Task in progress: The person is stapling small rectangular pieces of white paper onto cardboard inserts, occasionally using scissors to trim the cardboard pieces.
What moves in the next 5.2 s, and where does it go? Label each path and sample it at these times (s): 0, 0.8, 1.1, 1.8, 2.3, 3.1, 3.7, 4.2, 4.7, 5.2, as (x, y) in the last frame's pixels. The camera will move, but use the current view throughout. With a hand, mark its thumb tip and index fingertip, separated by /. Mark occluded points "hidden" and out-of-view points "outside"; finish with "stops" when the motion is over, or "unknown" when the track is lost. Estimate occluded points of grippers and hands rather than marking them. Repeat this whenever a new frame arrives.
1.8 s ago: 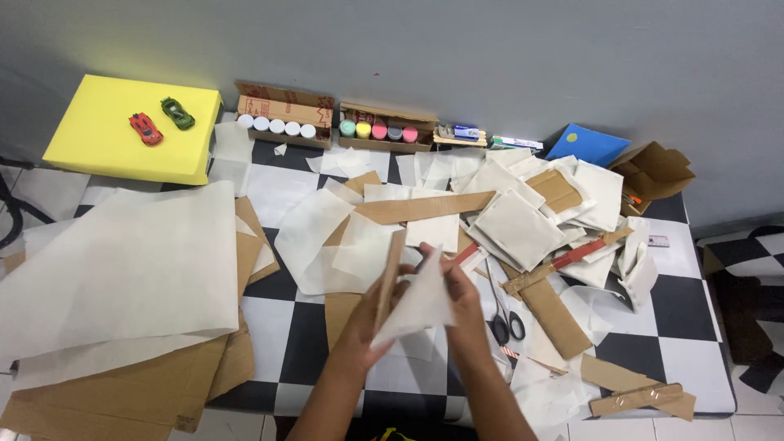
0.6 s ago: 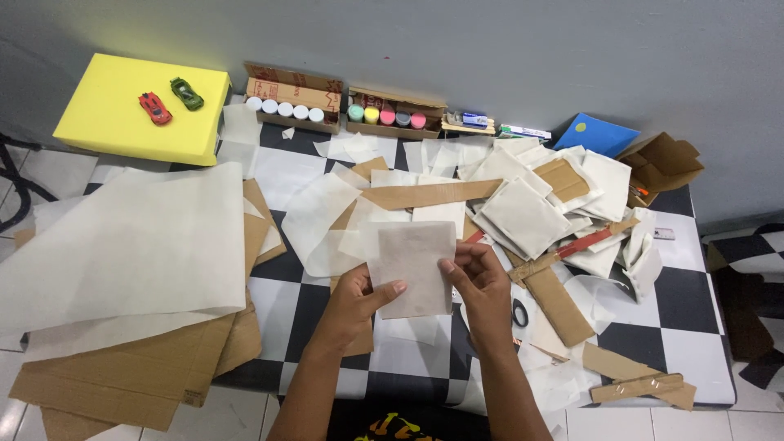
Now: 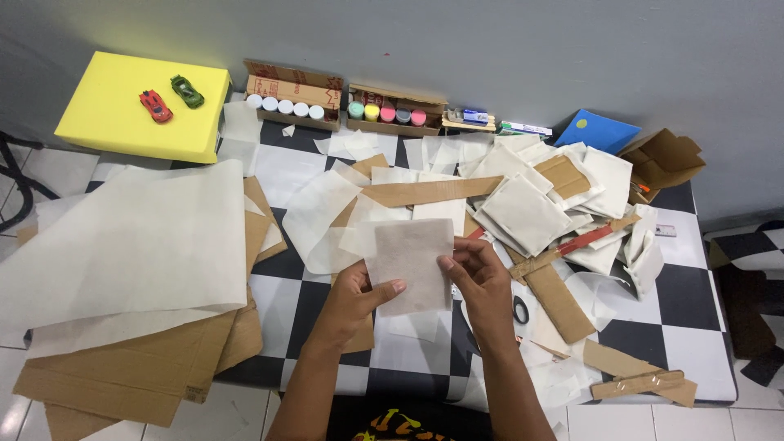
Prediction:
small white paper rectangle: (410, 266) (476, 207) (480, 214) (417, 246) (419, 261) (419, 260) (412, 263) (406, 269) (406, 271) (415, 264)
small brown cardboard rectangle: (412, 268) (406, 266) (402, 251) (409, 253) (419, 263) (419, 263) (412, 263) (406, 269) (406, 271) (415, 265)
left hand: (406, 280)/(402, 268) (396, 278)/(394, 255) (390, 262)/(388, 237) (393, 262)/(398, 237) (395, 262)/(409, 247) (392, 261)/(406, 256) (381, 244)/(393, 240) (364, 248)/(376, 257) (367, 252)/(378, 258) (398, 278)/(401, 272)
right hand: (440, 258)/(448, 241) (504, 225)/(510, 222) (465, 243)/(491, 232) (440, 261)/(460, 230) (433, 275)/(447, 243) (439, 274)/(448, 251) (432, 275)/(441, 253) (423, 280)/(431, 262) (426, 282)/(434, 264) (434, 274)/(442, 256)

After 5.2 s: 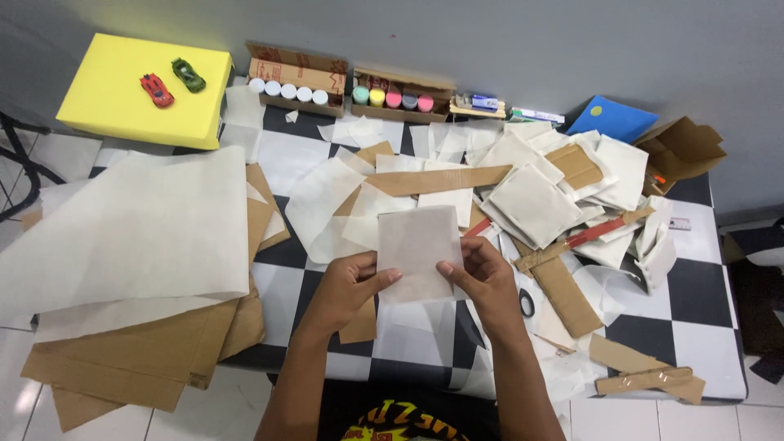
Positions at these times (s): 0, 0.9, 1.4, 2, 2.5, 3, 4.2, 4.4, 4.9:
small white paper rectangle: (419, 254) (422, 233) (404, 222) (422, 229) (427, 237) (429, 232) (445, 261) (434, 231) (457, 242)
small brown cardboard rectangle: (419, 255) (422, 233) (404, 222) (422, 229) (427, 237) (429, 232) (445, 261) (434, 231) (457, 242)
small green stapler: hidden (448, 278) (427, 269) (439, 274) (444, 278) (443, 269) (503, 261) (519, 256) (503, 270)
left hand: (401, 268)/(405, 261) (416, 253)/(404, 258) (399, 237)/(388, 228) (416, 255)/(405, 236) (422, 261)/(406, 238) (439, 273)/(426, 252) (415, 258)/(401, 269) (409, 250)/(395, 268) (430, 272)/(431, 264)
right hand: (439, 264)/(446, 246) (483, 265)/(484, 252) (426, 275)/(434, 262) (442, 277)/(438, 261) (447, 281)/(440, 267) (444, 273)/(439, 271) (470, 270)/(474, 261) (491, 253)/(496, 247) (462, 268)/(472, 255)

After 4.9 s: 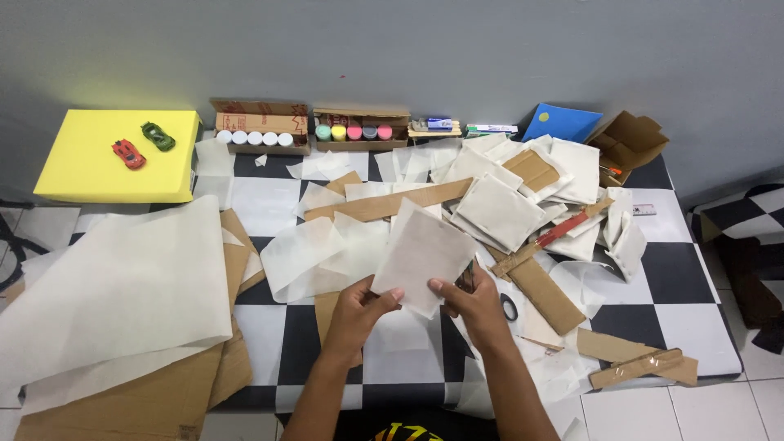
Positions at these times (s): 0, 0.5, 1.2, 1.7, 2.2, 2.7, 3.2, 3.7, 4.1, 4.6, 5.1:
small white paper rectangle: (424, 257) (385, 231) (400, 238) (407, 244) (404, 241) (411, 248) (408, 247) (397, 255) (388, 260) (389, 256) (388, 250)
small brown cardboard rectangle: (424, 257) (385, 231) (400, 238) (407, 244) (404, 241) (411, 248) (408, 247) (397, 255) (388, 260) (389, 256) (388, 250)
small green stapler: (469, 278) (419, 284) (413, 286) (412, 284) (415, 288) (416, 291) (413, 290) (408, 293) (408, 298) (406, 294) (400, 289)
left hand: (400, 290)/(402, 282) (383, 271)/(384, 269) (399, 279)/(399, 284) (399, 280)/(391, 302) (390, 285)/(386, 289) (398, 285)/(395, 285) (395, 287)/(393, 290) (407, 291)/(397, 284) (403, 291)/(397, 287) (401, 287)/(394, 287) (385, 281)/(389, 276)
right hand: (431, 282)/(442, 269) (415, 289)/(414, 285) (410, 292)/(407, 285) (410, 291)/(407, 283) (410, 293)/(410, 277) (407, 296)/(409, 276) (406, 293)/(406, 279) (402, 294)/(403, 281) (400, 298)/(402, 289) (398, 293)/(404, 292) (398, 296)/(407, 296)

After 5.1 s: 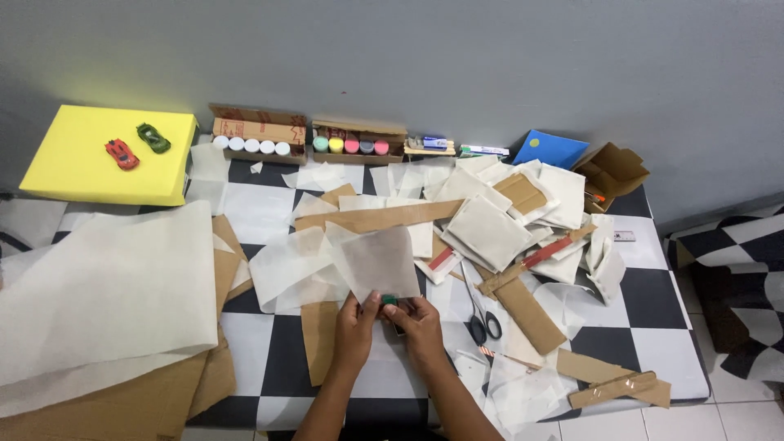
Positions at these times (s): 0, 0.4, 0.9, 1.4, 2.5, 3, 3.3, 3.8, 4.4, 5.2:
small white paper rectangle: (380, 262) (360, 248) (377, 263) (376, 263) (361, 259) (367, 262) (377, 252) (362, 253) (358, 247) (366, 252)
small brown cardboard rectangle: (380, 262) (360, 248) (377, 263) (376, 263) (361, 259) (367, 262) (377, 252) (362, 253) (358, 247) (366, 252)
small green stapler: (390, 301) (404, 297) (413, 300) hidden hidden hidden hidden hidden (393, 290) (388, 288)
left hand: (375, 294)/(379, 288) (358, 281)/(363, 270) (364, 289)/(370, 276) (363, 288)/(361, 273) (361, 282)/(358, 280) (365, 286)/(362, 284) (356, 284)/(354, 274) (365, 285)/(358, 269) (355, 285)/(358, 271) (368, 291)/(364, 275)
right hand: (387, 308)/(396, 309) (400, 306)/(404, 287) (422, 288)/(412, 272) (396, 282)/(403, 290) (389, 277)/(388, 280) (396, 270)/(402, 265) (399, 274)/(406, 272) (378, 278)/(386, 283) (388, 300)/(393, 284) (385, 295)/(391, 293)

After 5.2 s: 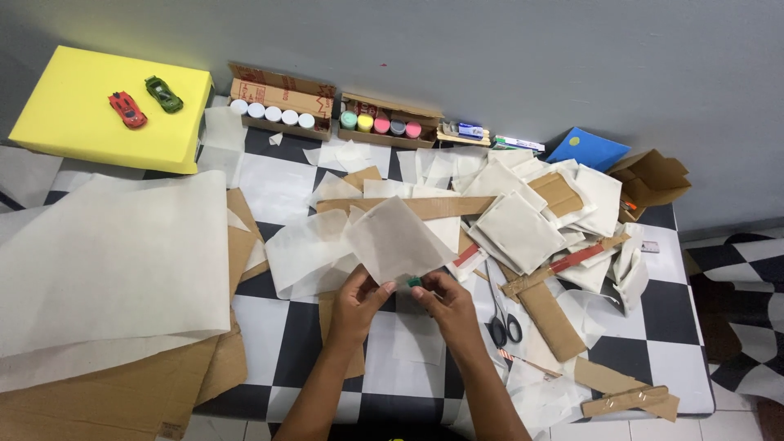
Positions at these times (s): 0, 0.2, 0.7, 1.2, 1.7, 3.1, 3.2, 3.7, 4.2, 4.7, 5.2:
small white paper rectangle: (396, 243) (402, 246) (404, 249) (408, 251) (415, 246) (409, 251) (409, 255) (397, 244) (403, 254) (407, 255) (396, 245)
small brown cardboard rectangle: (396, 243) (402, 246) (404, 249) (408, 251) (415, 246) (409, 251) (409, 255) (397, 244) (403, 254) (407, 255) (396, 245)
small green stapler: (414, 282) (428, 279) (440, 278) (443, 276) (448, 272) (399, 297) (400, 297) (403, 293) (447, 278) (458, 270) (434, 286)
left hand: (396, 284)/(391, 266) (396, 282)/(392, 264) (395, 281)/(395, 263) (396, 281)/(395, 272) (397, 282)/(389, 285) (390, 280)/(381, 288) (389, 280)/(381, 289) (384, 278)/(378, 287) (392, 276)/(385, 266) (391, 283)/(390, 284) (384, 278)/(385, 278)
right hand: (412, 289)/(416, 286) (427, 286)/(428, 279) (438, 285)/(439, 268) (442, 282)/(440, 269) (448, 279)/(447, 277) (397, 304)/(406, 296) (397, 303)/(405, 296) (402, 296)/(405, 292) (423, 280)/(433, 270) (449, 280)/(451, 260) (436, 290)/(429, 273)

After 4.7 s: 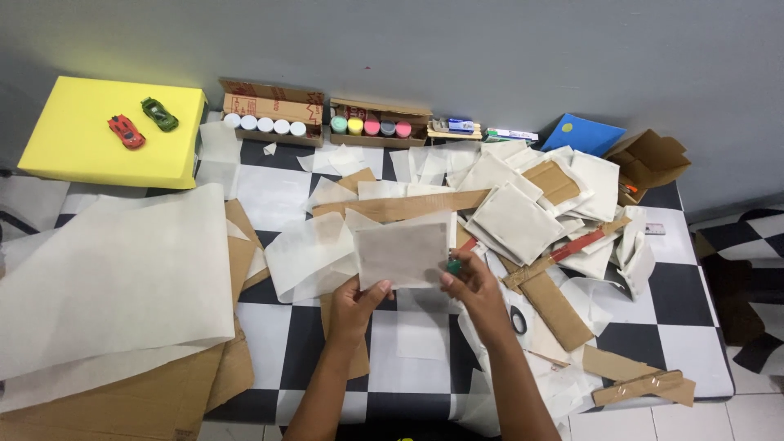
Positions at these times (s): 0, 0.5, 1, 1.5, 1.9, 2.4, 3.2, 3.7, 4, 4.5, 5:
small white paper rectangle: (402, 254) (391, 245) (404, 252) (403, 252) (405, 252) (406, 254) (375, 239) (368, 246) (377, 252) stops
small brown cardboard rectangle: (402, 254) (391, 245) (404, 252) (403, 252) (405, 252) (406, 254) (375, 239) (368, 246) (377, 252) stops
small green stapler: (453, 266) (432, 283) (415, 282) (406, 288) (408, 287) (410, 286) (421, 272) (396, 290) (398, 287) (402, 284) (404, 282)
left hand: (387, 282)/(388, 283) (380, 277)/(382, 278) (392, 281)/(388, 277) (393, 283)/(389, 277) (395, 284)/(393, 279) (393, 282)/(391, 276) (383, 279)/(371, 262) (375, 276)/(365, 258) (383, 280)/(372, 261) stops
right hand: (444, 275)/(446, 256) (434, 287)/(427, 270) (418, 285)/(412, 282) (407, 288)/(405, 281) (410, 289)/(406, 281) (409, 285)/(406, 279) (426, 279)/(420, 265) (399, 295)/(394, 278) (398, 292)/(394, 275) (404, 287)/(397, 274) (406, 284)/(399, 272)

